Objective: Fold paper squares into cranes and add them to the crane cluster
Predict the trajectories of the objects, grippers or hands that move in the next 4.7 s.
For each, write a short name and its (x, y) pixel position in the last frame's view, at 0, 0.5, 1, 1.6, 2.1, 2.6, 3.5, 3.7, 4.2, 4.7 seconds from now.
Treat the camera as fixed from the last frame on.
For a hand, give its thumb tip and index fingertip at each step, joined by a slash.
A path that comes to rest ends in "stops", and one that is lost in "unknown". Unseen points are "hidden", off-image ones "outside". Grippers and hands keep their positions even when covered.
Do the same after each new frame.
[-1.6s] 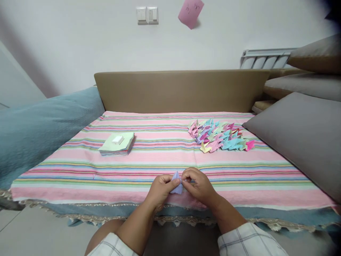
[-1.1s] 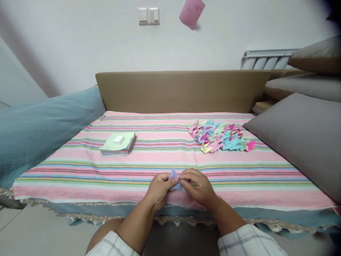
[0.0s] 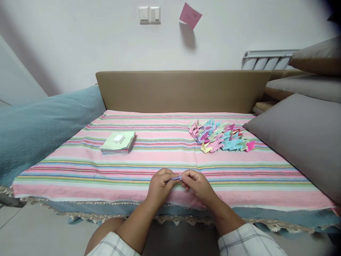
lavender paper crane: (177, 178) (175, 176) (176, 179) (176, 179) (174, 179) (175, 181) (177, 171) stops
left hand: (180, 179)/(181, 178) (180, 177)/(177, 178) (182, 179)/(181, 179) (182, 177)/(182, 176) (180, 176)/(177, 176) (180, 176)/(176, 179) (177, 175)/(169, 171) (177, 175)/(168, 172) (180, 178)/(178, 174) (179, 178)/(177, 176)
right hand: (182, 175)/(182, 181) (181, 175)/(181, 179) (181, 177)/(184, 181) (182, 176)/(180, 177) (178, 179)/(177, 178) (178, 180)/(178, 183) (179, 176)/(182, 177) (180, 178)/(182, 176) (183, 174)/(182, 172) (179, 179)/(180, 173)

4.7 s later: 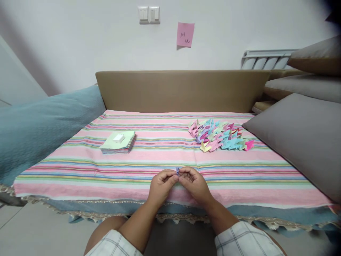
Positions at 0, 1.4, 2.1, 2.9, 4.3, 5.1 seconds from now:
left hand: (178, 177)/(177, 174) (178, 177)/(176, 178) (174, 172)/(175, 176) (176, 171)/(177, 180) (173, 168)/(179, 175) (171, 166)/(173, 170)
right hand: (179, 178)/(180, 172) (181, 172)/(181, 170) (183, 170)/(180, 176) (180, 174)/(178, 180) (182, 170)/(182, 181) (189, 166)/(187, 175)

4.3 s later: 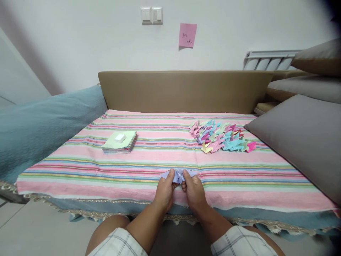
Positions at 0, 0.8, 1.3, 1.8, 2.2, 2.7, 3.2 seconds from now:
lavender paper crane: (178, 176) (179, 173) (180, 173) (178, 167) (179, 170) (179, 171) (194, 166)
left hand: (174, 168)/(180, 175) (172, 167)/(174, 170) (169, 165)/(170, 169) (168, 165)/(168, 172) (173, 169)/(171, 175) (172, 169)/(172, 173) (170, 168)/(170, 172)
right hand: (183, 170)/(183, 181) (190, 167)/(188, 175) (194, 165)/(191, 172) (192, 168)/(192, 166) (184, 170)/(185, 169) (186, 171)/(186, 171) (199, 168)/(200, 168)

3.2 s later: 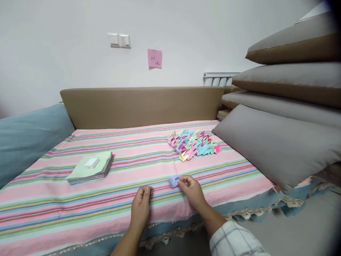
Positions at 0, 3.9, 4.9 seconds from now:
right hand: (178, 181)/(179, 180) (227, 140)/(225, 143) (169, 188)/(168, 190)

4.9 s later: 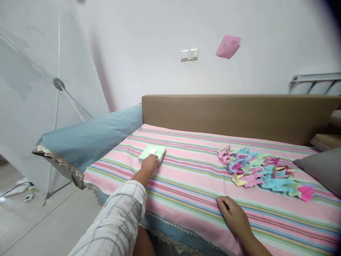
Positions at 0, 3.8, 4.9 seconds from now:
light green paper square: (153, 151) (204, 189) (205, 187)
left hand: (159, 161)/(158, 161) (196, 201)/(200, 198) (190, 192)/(188, 193)
right hand: (218, 200)/(215, 202) outside (226, 200)/(225, 201)

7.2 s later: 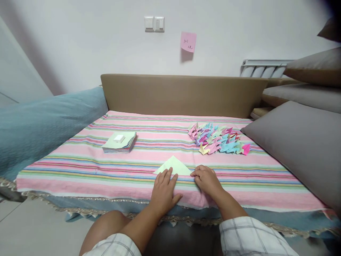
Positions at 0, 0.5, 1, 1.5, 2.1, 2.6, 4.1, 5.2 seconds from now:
left hand: (180, 196)/(178, 175) (177, 195)/(173, 172) (169, 194)/(165, 172) (175, 196)/(176, 177) (178, 198)/(179, 181) (177, 198)/(179, 181) (171, 193)/(177, 183) (169, 178)/(170, 174)
right hand: (197, 176)/(190, 176) (198, 177)/(190, 176) (198, 177)/(190, 176) (197, 176)/(191, 176) (193, 172)/(190, 169) (193, 172)/(191, 167) (188, 179)/(185, 174) (185, 173)/(187, 178)

